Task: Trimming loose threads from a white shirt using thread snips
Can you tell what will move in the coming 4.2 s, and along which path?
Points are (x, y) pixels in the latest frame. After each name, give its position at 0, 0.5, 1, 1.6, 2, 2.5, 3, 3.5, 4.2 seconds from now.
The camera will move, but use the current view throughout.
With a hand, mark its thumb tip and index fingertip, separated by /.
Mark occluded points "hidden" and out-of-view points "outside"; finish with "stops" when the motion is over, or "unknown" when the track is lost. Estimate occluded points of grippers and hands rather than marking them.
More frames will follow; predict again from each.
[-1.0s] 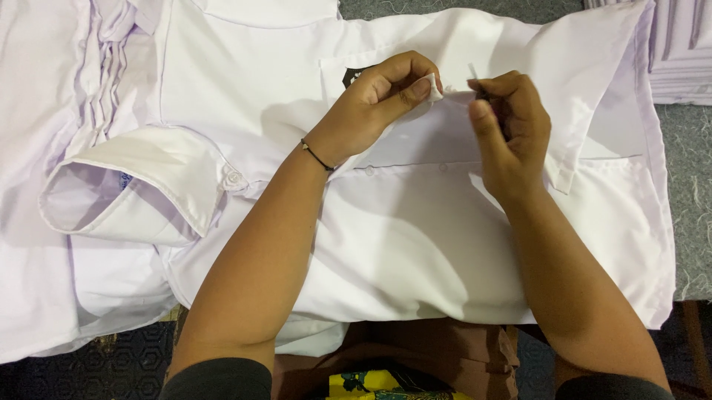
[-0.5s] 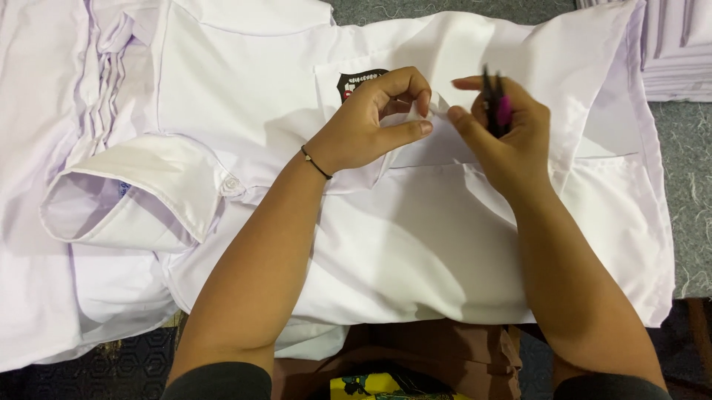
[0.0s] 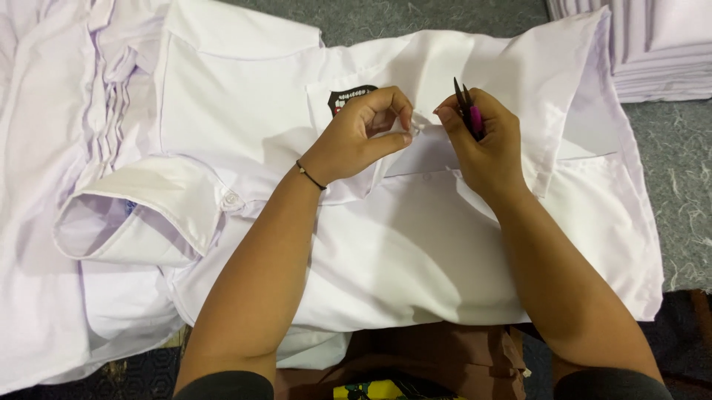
white collared shirt with pocket badge: (384, 183) (389, 183) (393, 188) (388, 183) (387, 184) (392, 183) (393, 177) stops
pink and black thread snips: (471, 112) (693, 133) (628, 147) (449, 135) (543, 122) outside (486, 127) (502, 97) (496, 101)
left hand: (411, 140)/(412, 127) (408, 153)/(412, 141) (414, 150)/(402, 144) (409, 145)/(395, 144) (408, 142)/(393, 141) (404, 126)/(415, 105) (390, 121)/(417, 113) (454, 116)/(453, 105) (453, 123)/(452, 108)
right hand: (445, 108)/(443, 112) (657, 114)/(667, 119) (594, 134)/(599, 147) (423, 138)/(423, 131) (497, 114)/(508, 121) outside/(706, 148) (467, 137)/(471, 127) (480, 111)/(495, 114) (477, 107)/(483, 104)

